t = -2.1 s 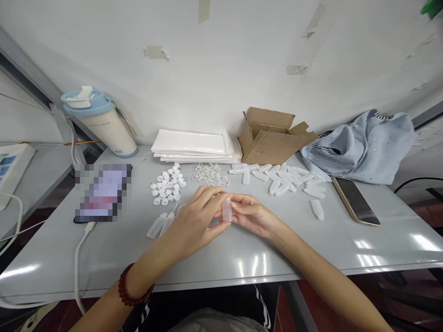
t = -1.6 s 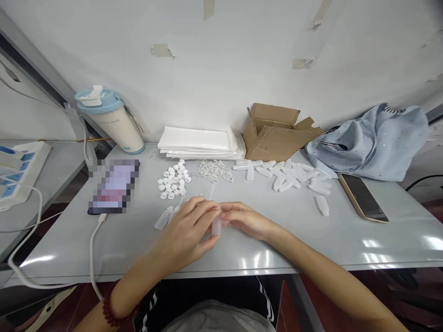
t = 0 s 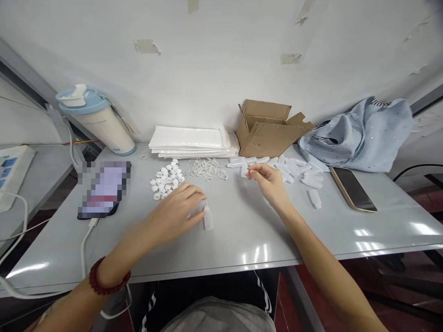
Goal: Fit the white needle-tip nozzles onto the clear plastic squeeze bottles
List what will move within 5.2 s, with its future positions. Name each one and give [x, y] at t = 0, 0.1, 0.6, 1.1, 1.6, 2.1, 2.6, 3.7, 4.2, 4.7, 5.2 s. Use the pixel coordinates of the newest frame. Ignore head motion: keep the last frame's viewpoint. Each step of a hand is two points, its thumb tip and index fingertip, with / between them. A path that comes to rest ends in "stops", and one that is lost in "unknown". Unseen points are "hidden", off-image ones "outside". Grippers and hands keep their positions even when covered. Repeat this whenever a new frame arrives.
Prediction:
clear squeeze bottle with nozzle: [208, 218] [209, 217] [212, 219] [197, 227] [194, 223] stops
clear plastic squeeze bottle: hidden hidden hidden hidden hidden hidden hidden [243, 173] [237, 171] [227, 183] [223, 184]
white needle-tip nozzle: hidden hidden hidden hidden hidden hidden hidden hidden [198, 163] [198, 170] [213, 177]
left hand: [203, 208]/[207, 203] [204, 218]/[205, 208] [211, 226]/[215, 213] [192, 232]/[201, 221] [187, 230]/[200, 219] [186, 229]/[200, 217] [194, 223]/[206, 209] [199, 187]/[210, 185] [196, 171]/[201, 160] [198, 171]/[203, 158] [209, 180]/[219, 176]
right hand: [251, 172]/[248, 172] [248, 175]/[245, 175] [221, 204]/[218, 205] [223, 199]/[220, 201] [224, 198]/[221, 200] [224, 198]/[221, 200] [228, 194]/[224, 196] [240, 179]/[238, 177] [242, 177]/[243, 180] [230, 184]/[232, 181] [226, 186]/[227, 184]

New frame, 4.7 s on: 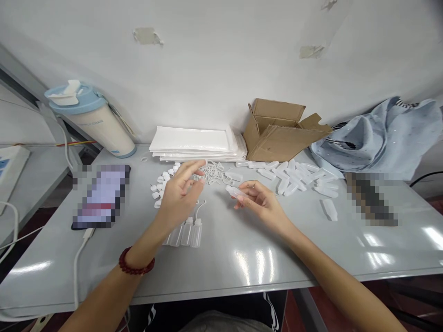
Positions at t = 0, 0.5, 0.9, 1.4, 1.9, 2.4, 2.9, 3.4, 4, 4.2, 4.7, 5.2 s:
clear plastic squeeze bottle: [235, 193] [229, 195] [229, 195] [229, 206] [232, 211] [234, 210] [232, 216] [217, 235] [205, 237] stops
white needle-tip nozzle: [203, 178] [220, 187] [223, 185] [226, 194] [233, 192] [236, 192] [227, 202] [218, 213] [212, 215] [210, 216] [205, 218] [205, 218]
left hand: [203, 179]/[208, 165] [215, 191]/[226, 186] [214, 193]/[226, 190] [220, 199]/[232, 198] [224, 208]/[233, 208] [238, 220]/[240, 193] [233, 213]/[238, 198] [218, 238]/[223, 221] [203, 241]/[211, 225] [201, 242]/[209, 226] [211, 212]/[216, 197] [205, 189]/[215, 189]
right hand: [239, 195]/[240, 190] [234, 198]/[235, 194] [234, 198]/[235, 194] [230, 208]/[227, 192] [231, 205]/[227, 192] [239, 203]/[228, 196] [230, 206]/[228, 199] [232, 219]/[226, 210] [245, 194]/[244, 198] [244, 194]/[244, 197] [252, 181]/[251, 183] [242, 184]/[232, 181]

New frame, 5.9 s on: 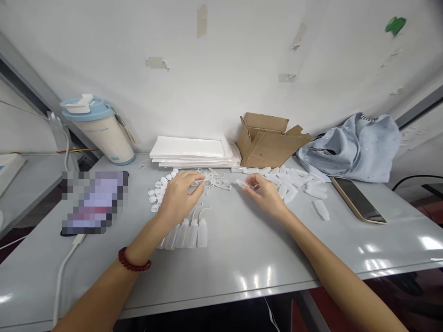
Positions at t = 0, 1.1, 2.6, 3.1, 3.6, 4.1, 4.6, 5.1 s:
clear plastic squeeze bottle: [244, 185] [234, 193] [226, 198] [226, 200] [229, 203] [231, 202] [227, 211] [216, 231]
white needle-tip nozzle: [206, 179] [199, 181] [221, 190] [224, 195] [227, 193] [230, 190] [227, 200] hidden
left hand: [202, 183]/[207, 181] [199, 178]/[198, 180] [220, 195]/[227, 192] [219, 196]/[229, 196] [219, 197]/[227, 196] [231, 210]/[234, 196] [228, 218]/[232, 199] [215, 244]/[221, 224]
right hand: [243, 187]/[246, 185] [236, 196]/[234, 193] [228, 202]/[224, 194] [227, 209]/[221, 192] [229, 203]/[224, 192] [232, 198]/[226, 192] [229, 206]/[223, 202] [243, 190]/[241, 191]

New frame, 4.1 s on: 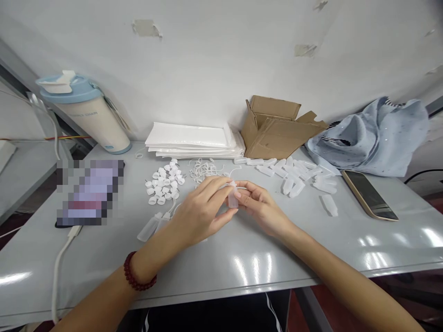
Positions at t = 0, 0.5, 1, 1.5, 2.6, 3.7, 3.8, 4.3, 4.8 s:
clear plastic squeeze bottle: [233, 197] [228, 207] [217, 226] [213, 227] stops
clear plastic squeeze bottle: hidden hidden hidden hidden [267, 171] [252, 182] [250, 185] [235, 192] [231, 196]
white needle-tip nozzle: [233, 184] [229, 195] hidden hidden [211, 215] stops
white needle-tip nozzle: hidden hidden hidden hidden hidden [199, 168] [200, 167] [222, 185] [224, 189]
left hand: [233, 205]/[237, 191] [230, 213]/[235, 194] [215, 239]/[222, 218] [208, 239]/[217, 222] [196, 190]/[213, 186] [194, 174]/[205, 160] [195, 173]/[203, 159] [217, 183]/[220, 181] [224, 186]/[227, 187]
right hand: [235, 192]/[229, 186] [232, 202]/[224, 197] [247, 183]/[245, 185] [244, 185]/[242, 187] [266, 175]/[262, 170] [252, 186]/[248, 179] [249, 187]/[245, 180] [236, 197]/[232, 187] [233, 205]/[231, 190]

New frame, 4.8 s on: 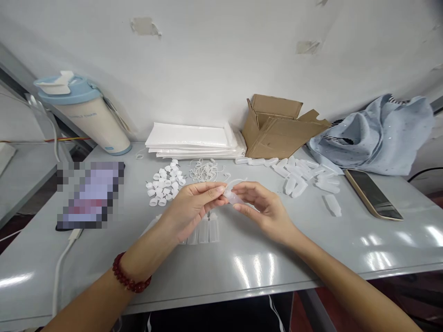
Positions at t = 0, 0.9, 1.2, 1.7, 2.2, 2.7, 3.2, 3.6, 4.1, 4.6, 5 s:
clear plastic squeeze bottle: [233, 197] [230, 203] [234, 199] [235, 203] [231, 218] [224, 226] [224, 228] stops
white needle-tip nozzle: [226, 190] [228, 192] [233, 187] [236, 191] [232, 203] hidden hidden hidden hidden hidden hidden
left hand: [226, 187]/[229, 188] [232, 193]/[235, 196] [228, 196]/[230, 186] [237, 213]/[236, 195] [233, 231]/[234, 207] [226, 243]/[224, 223] [224, 243]/[220, 223] [222, 244]/[224, 221] [236, 215]/[223, 196] [233, 208]/[226, 197] [216, 192]/[225, 186]
right hand: [235, 207]/[233, 191] [234, 207]/[227, 192] [236, 201]/[231, 191] [234, 202]/[234, 196] [244, 194]/[245, 207] [257, 176]/[255, 188] [256, 175]/[253, 185] [258, 173]/[256, 181] [249, 175]/[239, 168] [247, 168]/[232, 161] [253, 169]/[237, 162]

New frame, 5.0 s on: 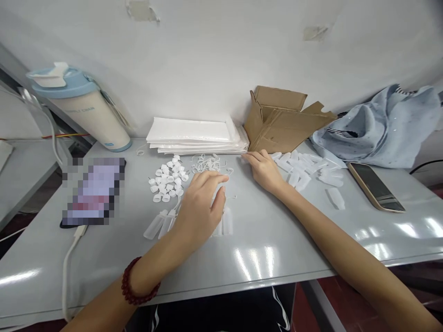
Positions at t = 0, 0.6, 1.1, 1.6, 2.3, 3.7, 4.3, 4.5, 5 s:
clear plastic squeeze bottle: [248, 160] [247, 171] [240, 184] [236, 187] [243, 177] [243, 196] [245, 197] [245, 199] [243, 211]
white needle-tip nozzle: [226, 182] [218, 173] [227, 180] [233, 180] [240, 173] [238, 182] [240, 182] [240, 182] [240, 196]
left hand: [221, 187]/[230, 181] [220, 179]/[219, 174] [223, 183]/[228, 180] [225, 187]/[236, 182] [226, 196]/[244, 192] [244, 207]/[241, 182] [245, 207]/[247, 184] [246, 208]/[247, 184] [244, 221]/[245, 198]
right hand: [256, 163]/[240, 157] [252, 179]/[255, 183] [237, 194]/[235, 186] [234, 198]/[230, 175] [240, 187]/[239, 178] [239, 185]/[236, 179] [240, 189]/[236, 183] [239, 190]/[236, 185] [261, 161]/[258, 167]

